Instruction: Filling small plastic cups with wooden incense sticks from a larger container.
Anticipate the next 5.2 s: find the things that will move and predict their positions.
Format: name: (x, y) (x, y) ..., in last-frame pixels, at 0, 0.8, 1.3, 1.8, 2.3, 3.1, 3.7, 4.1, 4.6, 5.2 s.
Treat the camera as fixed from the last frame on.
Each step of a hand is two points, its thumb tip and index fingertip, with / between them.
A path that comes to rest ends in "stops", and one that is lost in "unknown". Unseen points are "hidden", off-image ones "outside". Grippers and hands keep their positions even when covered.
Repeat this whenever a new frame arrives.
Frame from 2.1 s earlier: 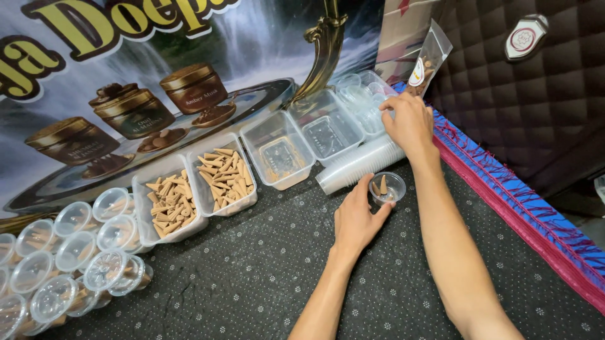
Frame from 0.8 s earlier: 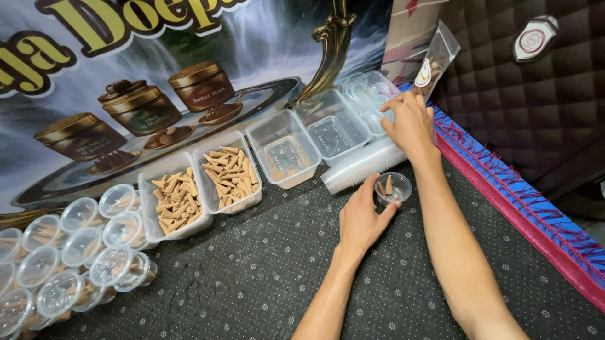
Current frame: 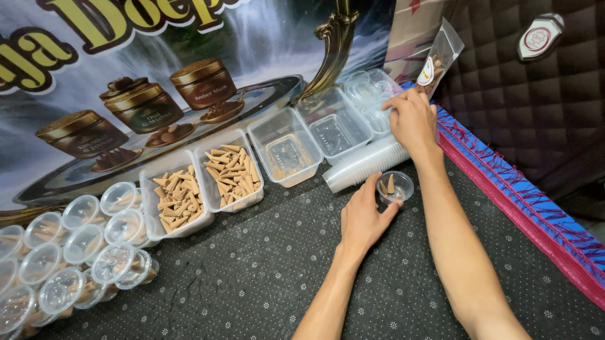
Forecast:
round clear plastic lid: hidden (385, 109) (393, 105) (413, 100) (406, 178) (404, 203) (402, 208) (403, 212) (401, 204) (403, 211)
left hand: (399, 204)/(379, 175) (398, 204)/(378, 175) (399, 205)/(378, 175) (397, 207)/(378, 176) (395, 201)/(367, 170) (393, 199)/(394, 190) (392, 198)/(395, 189) (398, 202)/(401, 193) (390, 197)/(390, 191) (399, 206)/(402, 198)
right hand: (393, 112)/(384, 112) (381, 114)/(383, 113) (386, 114)/(387, 111) (408, 99)/(411, 83) (417, 164)/(416, 153) (414, 186)/(410, 174) (407, 193)/(402, 177) (404, 192)/(401, 182) (409, 188)/(411, 181) (402, 193)/(401, 184)

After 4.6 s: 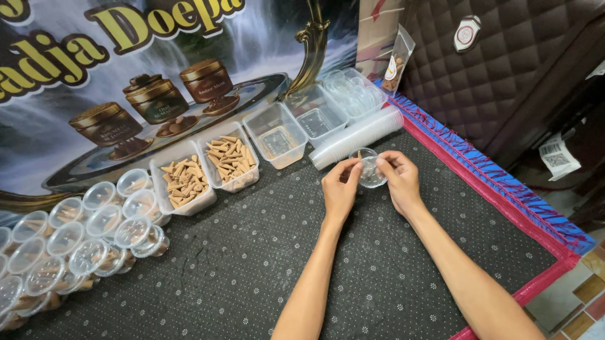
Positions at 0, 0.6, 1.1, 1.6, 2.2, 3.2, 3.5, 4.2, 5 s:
left hand: (360, 165)/(360, 160) (368, 170)/(369, 163) (361, 167)/(361, 161) (368, 169)/(369, 163) (366, 169)/(367, 164) (368, 171)/(368, 164) (367, 171)/(364, 162) (370, 172)/(371, 166) (369, 171)/(368, 166)
right hand: (378, 159)/(379, 154) (373, 164)/(371, 157) (374, 162)/(375, 158) (371, 167)/(369, 160) (375, 167)/(370, 158) (373, 168)/(367, 161) (376, 164)/(376, 159) (373, 168)/(369, 161) (372, 168)/(369, 162)

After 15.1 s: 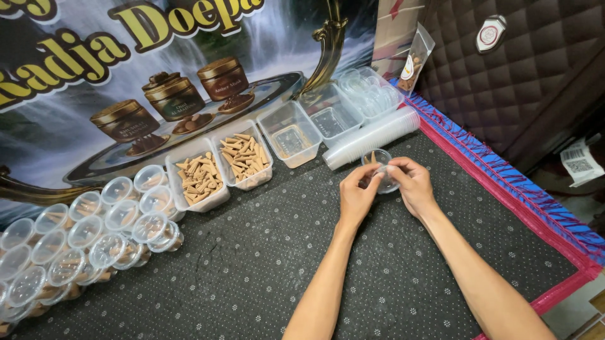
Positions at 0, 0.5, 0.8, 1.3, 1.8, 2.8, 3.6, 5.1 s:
small clear plastic cup with incense cones: (376, 159) (376, 159) (376, 159) (376, 159) (376, 159) (376, 159) (377, 164) (370, 172)
round clear plastic lid: (386, 179) (386, 182) (386, 181) (386, 182) (387, 179) (384, 181) (409, 158) (378, 163)
left hand: (382, 174)/(381, 164) (381, 173)/(380, 169) (384, 175)/(382, 166) (382, 173)/(381, 168) (379, 170)/(377, 166) (380, 172)/(380, 166) (377, 180)/(373, 173) (378, 173)/(363, 154)
right hand: (388, 168)/(387, 161) (388, 169)/(380, 163) (388, 169)/(387, 163) (388, 169)/(381, 163) (390, 166)/(391, 160) (388, 170)/(381, 162) (422, 150)/(425, 146) (383, 170)/(381, 160)

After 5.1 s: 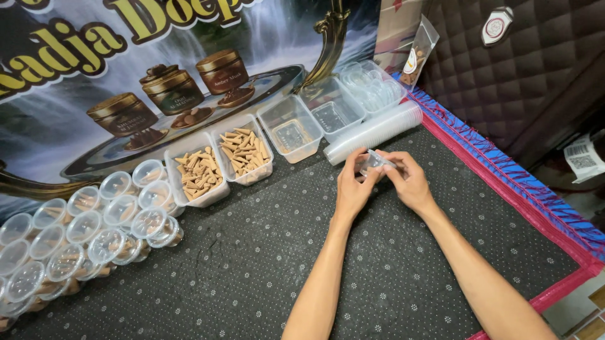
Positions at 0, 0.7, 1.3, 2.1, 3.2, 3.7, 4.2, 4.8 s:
round clear plastic lid: (379, 159) (374, 159) (381, 159) (372, 156) (367, 160) (368, 163) (371, 169) (367, 166)
left hand: (380, 168)/(365, 149) (371, 165)/(362, 147) (386, 176)/(370, 147) (370, 165)/(366, 144) (364, 166)/(355, 147) (359, 161)/(355, 145) stops
right hand: (384, 166)/(383, 155) (383, 165)/(380, 154) (391, 161)/(388, 150) (381, 167)/(376, 160) (371, 172)/(376, 152) (379, 168)/(378, 157) (368, 180)/(372, 157) (372, 172)/(375, 160)

